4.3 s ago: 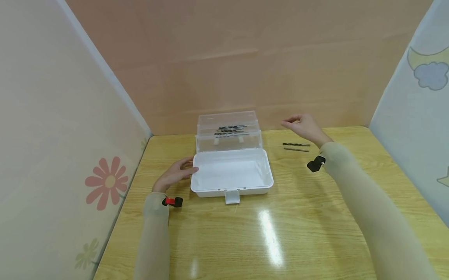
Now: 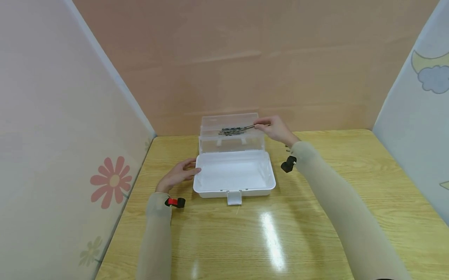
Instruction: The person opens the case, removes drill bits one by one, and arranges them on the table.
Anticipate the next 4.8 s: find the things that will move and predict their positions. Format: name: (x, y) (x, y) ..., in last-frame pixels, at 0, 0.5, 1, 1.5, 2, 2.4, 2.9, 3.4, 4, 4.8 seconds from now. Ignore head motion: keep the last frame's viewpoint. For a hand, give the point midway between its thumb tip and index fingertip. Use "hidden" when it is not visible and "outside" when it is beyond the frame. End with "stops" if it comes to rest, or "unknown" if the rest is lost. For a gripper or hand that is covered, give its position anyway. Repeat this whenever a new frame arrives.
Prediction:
large dark twist drill bit: (240, 129) (247, 127) (257, 128) (270, 132) (284, 135) (293, 145) (300, 154) stops
right hand: (258, 124) (267, 123) (277, 125) (292, 129) (307, 135) (316, 145) (321, 153) stops

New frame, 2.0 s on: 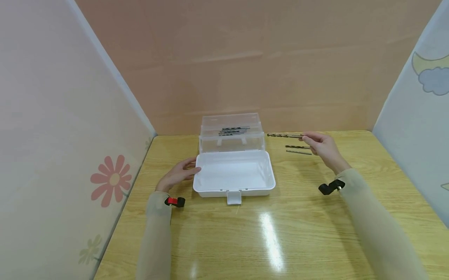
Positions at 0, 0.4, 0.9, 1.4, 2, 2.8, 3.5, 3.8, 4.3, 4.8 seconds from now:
large dark twist drill bit: (285, 135) (294, 145) (301, 154) (301, 157) (300, 157) stops
right hand: (307, 136) (317, 146) (322, 153) (322, 155) (320, 157) (321, 156) (321, 156) (323, 150) (300, 132) (268, 124)

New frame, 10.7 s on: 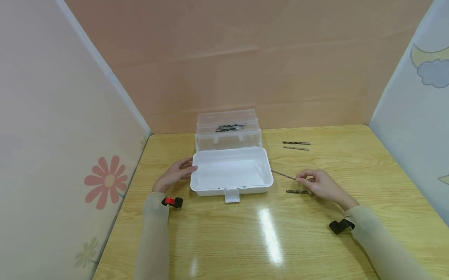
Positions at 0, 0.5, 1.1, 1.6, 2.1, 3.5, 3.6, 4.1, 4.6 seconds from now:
thin silver drill bit: (284, 175) (285, 176) (290, 173) (299, 173) (298, 177) stops
right hand: (302, 182) (302, 184) (308, 180) (318, 178) (315, 179) (321, 162) (319, 156) (290, 136) (261, 127)

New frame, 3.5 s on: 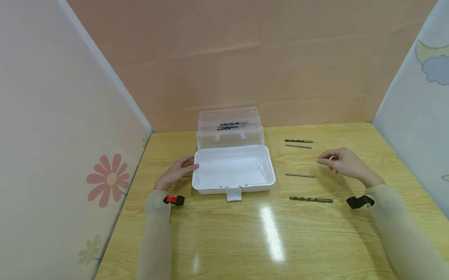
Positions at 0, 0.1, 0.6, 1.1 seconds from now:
right hand: (324, 161) (322, 154) (292, 134) (263, 125)

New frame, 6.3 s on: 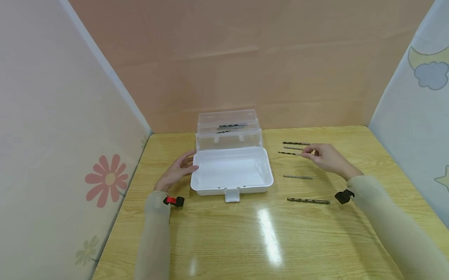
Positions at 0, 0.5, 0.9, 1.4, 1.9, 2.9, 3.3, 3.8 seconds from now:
small black drill bit with silver shank: (290, 153) (296, 163) (296, 166) stops
right hand: (308, 155) (312, 164) (312, 168) (312, 169) (312, 168) (293, 144) (277, 132) unknown

